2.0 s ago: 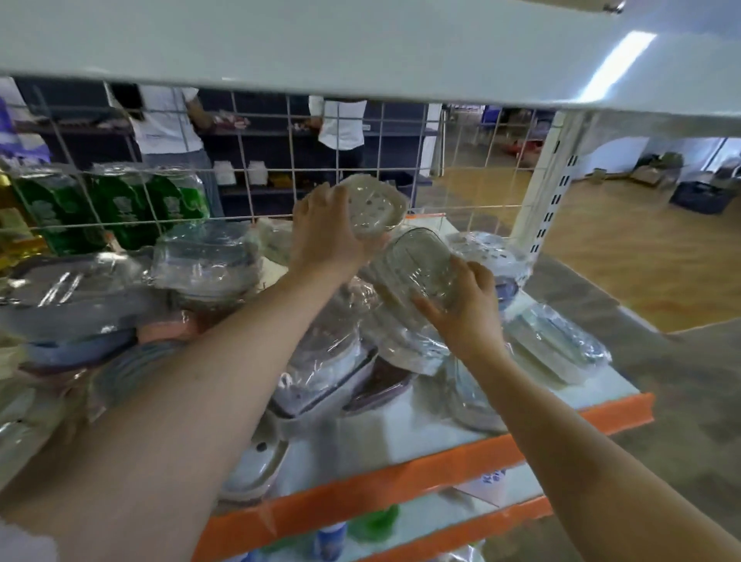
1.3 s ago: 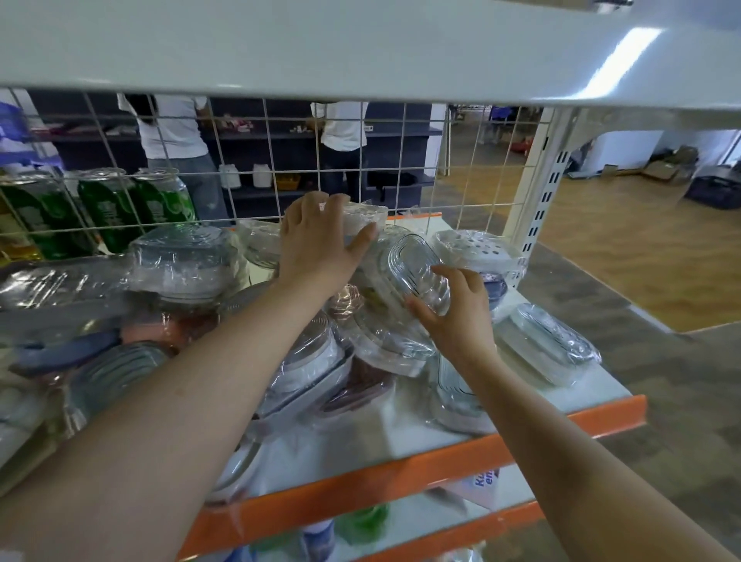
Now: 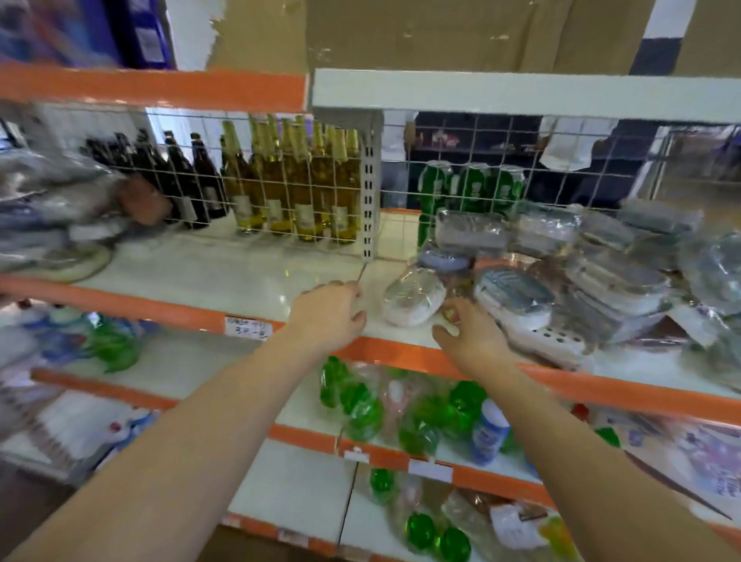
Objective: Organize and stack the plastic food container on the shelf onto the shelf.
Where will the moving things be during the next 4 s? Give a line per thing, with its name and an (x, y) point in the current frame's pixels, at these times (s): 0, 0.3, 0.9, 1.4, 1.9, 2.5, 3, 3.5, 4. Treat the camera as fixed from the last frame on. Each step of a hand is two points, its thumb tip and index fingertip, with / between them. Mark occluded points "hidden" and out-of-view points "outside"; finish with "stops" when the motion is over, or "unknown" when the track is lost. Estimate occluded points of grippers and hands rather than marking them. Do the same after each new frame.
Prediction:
white perforated soap dish: hidden (72, 201) (72, 201) (72, 201) (75, 199) (91, 200) (87, 200) (85, 203) (134, 209)
red rectangular soap dish: (144, 200) (144, 200) (144, 200) (144, 200) (144, 198) (153, 202) (154, 206) (155, 212) (210, 228)
left hand: (364, 307)/(359, 288) (241, 321)/(237, 309) (117, 266)/(105, 251) (41, 226)/(19, 215) (77, 204)/(63, 183) (99, 207)/(75, 184) (97, 208)/(68, 184) (83, 213)/(67, 192) (127, 225)/(127, 195)
right hand: (432, 324)/(442, 303) (327, 316)/(332, 293) (192, 254)/(203, 240) (124, 235)/(140, 220) (125, 205)/(152, 196) (141, 206)/(165, 192) (142, 208)/(167, 206) (139, 216)/(154, 219) (199, 231)/(216, 230)

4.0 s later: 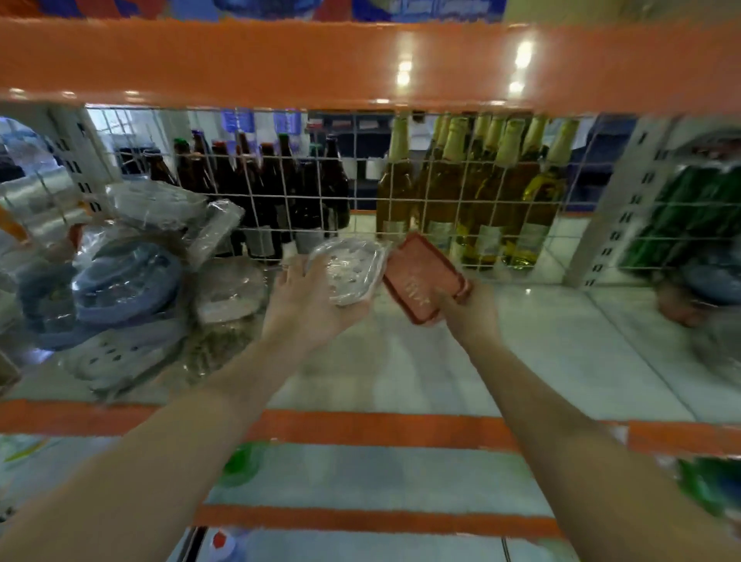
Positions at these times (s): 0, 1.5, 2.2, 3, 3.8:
white perforated soap dish: (348, 269) outside outside outside outside
red rectangular soap dish: (423, 278) outside outside outside outside
left hand: (369, 301)/(332, 248) outside outside outside outside
right hand: (437, 289)/(447, 282) outside outside outside outside

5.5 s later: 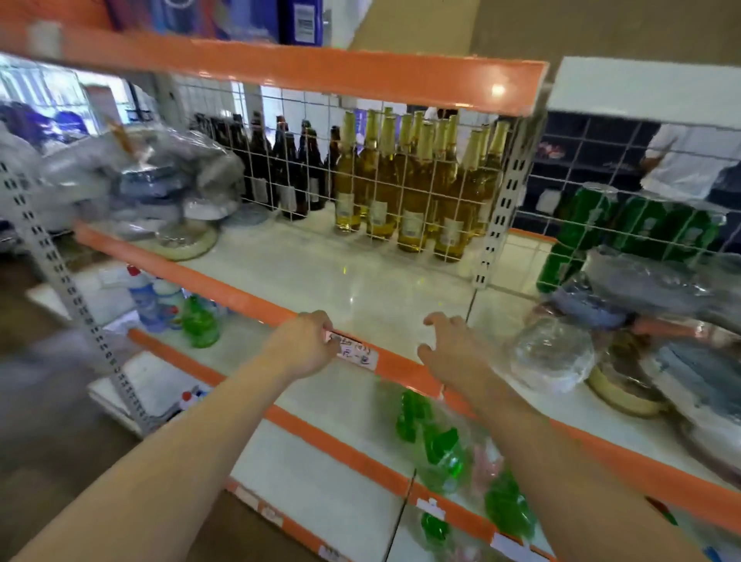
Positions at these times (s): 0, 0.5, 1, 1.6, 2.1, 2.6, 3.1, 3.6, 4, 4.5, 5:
wrapped blue oval container: (150, 184) (150, 184) (150, 184) (150, 184) (153, 178) (155, 176) (158, 177) (153, 177) (148, 174) (184, 188) (270, 268)
wrapped white container: hidden (190, 144) (190, 144) (190, 144) (190, 144) (189, 145) (184, 142) (182, 142) (181, 144) (225, 173) (304, 257)
left hand: (332, 338)/(327, 328) (242, 246)/(232, 229) (165, 205)/(148, 189) (162, 179)/(130, 159) (158, 177)/(135, 170) (159, 174)/(142, 172) (163, 180)/(144, 170) (157, 181)/(139, 168) (151, 182)/(129, 164) (183, 199)/(174, 176) (258, 281)/(270, 257)
right hand: (421, 338)/(427, 314) (320, 253)/(327, 241) (236, 218)/(250, 206) (203, 180)/(228, 174) (175, 148)/(201, 138) (174, 154)/(201, 145) (178, 152)/(189, 151) (179, 160)/(187, 160) (177, 164)/(185, 163) (221, 190)/(224, 192) (298, 283)/(303, 288)

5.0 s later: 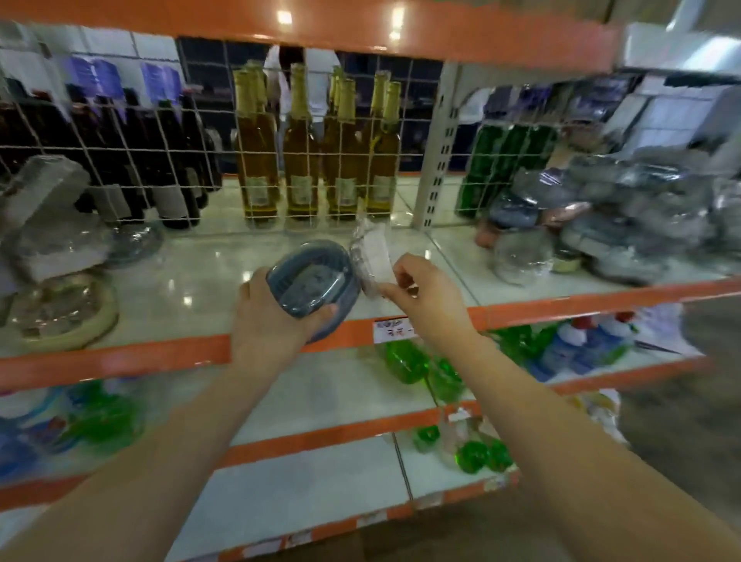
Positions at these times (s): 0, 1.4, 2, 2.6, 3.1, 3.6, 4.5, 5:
wrapped blue oval container: (313, 285) (717, 196) (687, 186) (681, 185) (681, 184) (681, 184) (692, 187) (692, 187)
wrapped white container: (372, 256) outside outside (718, 153) (721, 157) stops
left hand: (338, 303)/(292, 275) outside/(688, 176) (712, 190)/(659, 166) (701, 188)/(655, 160) (699, 189)/(657, 160) (698, 190)/(657, 161) (683, 211)/(667, 205) (642, 248)/(625, 242)
right hand: (380, 285)/(401, 286) outside outside outside/(731, 150) (726, 169)/outside (727, 171)/(739, 155) (734, 195)/(734, 183) (694, 220)/(693, 208)

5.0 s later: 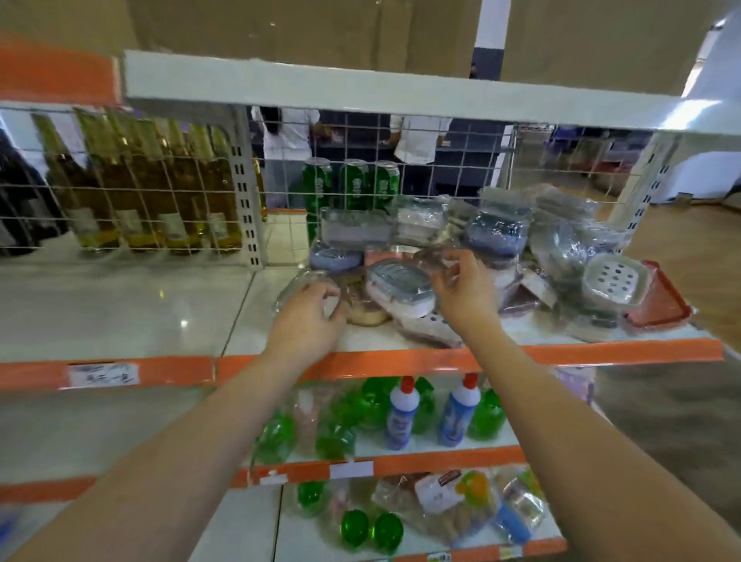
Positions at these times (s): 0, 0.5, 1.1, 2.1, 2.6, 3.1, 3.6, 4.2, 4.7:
wrapped gray-lidded container: hidden outside outside outside outside outside outside outside (120, 293)
wrapped container with gray ribbed lid: hidden outside outside outside outside outside outside (2, 258) (196, 347)
left hand: (344, 301)/(339, 293) (75, 359)/(64, 339) outside outside outside outside outside outside (77, 298)/(110, 279)
right hand: (432, 271)/(444, 257) (171, 303)/(185, 278) outside outside outside outside outside outside (146, 350)/(196, 343)

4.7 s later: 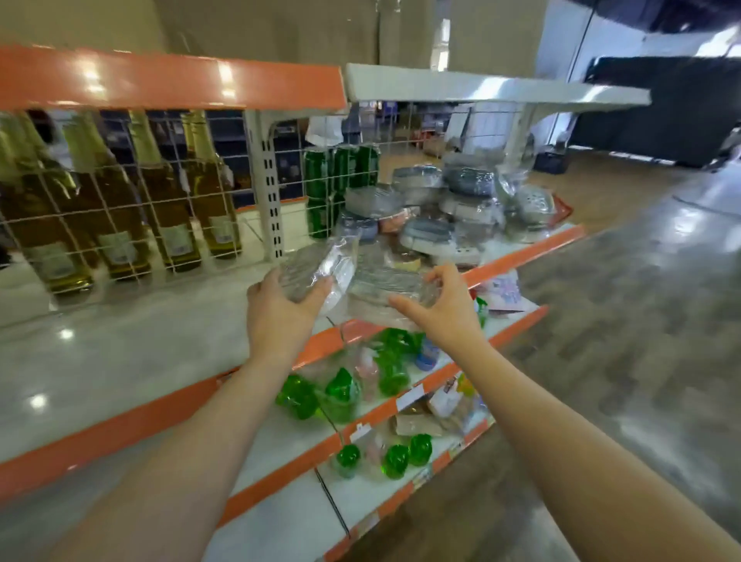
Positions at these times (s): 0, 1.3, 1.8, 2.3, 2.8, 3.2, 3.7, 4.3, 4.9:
wrapped gray-lidded container: (316, 272) (389, 158) (381, 171) (392, 171) (389, 172) (389, 172) hidden hidden hidden
wrapped container with gray ribbed lid: (391, 294) (466, 161) (429, 161) (432, 158) (432, 160) (432, 160) hidden hidden hidden
left hand: (334, 271)/(291, 266) (409, 164)/(376, 154) (402, 173)/(374, 162) (405, 177)/(379, 178) (348, 217)/(333, 218) (265, 306)/(251, 310) (66, 428)/(45, 434) outside outside
right hand: (390, 296)/(423, 278) (462, 166)/(486, 159) (441, 152)/(453, 144) (440, 166)/(441, 152) (387, 196)/(387, 176) (312, 262)/(307, 248) (141, 356)/(137, 339) outside outside

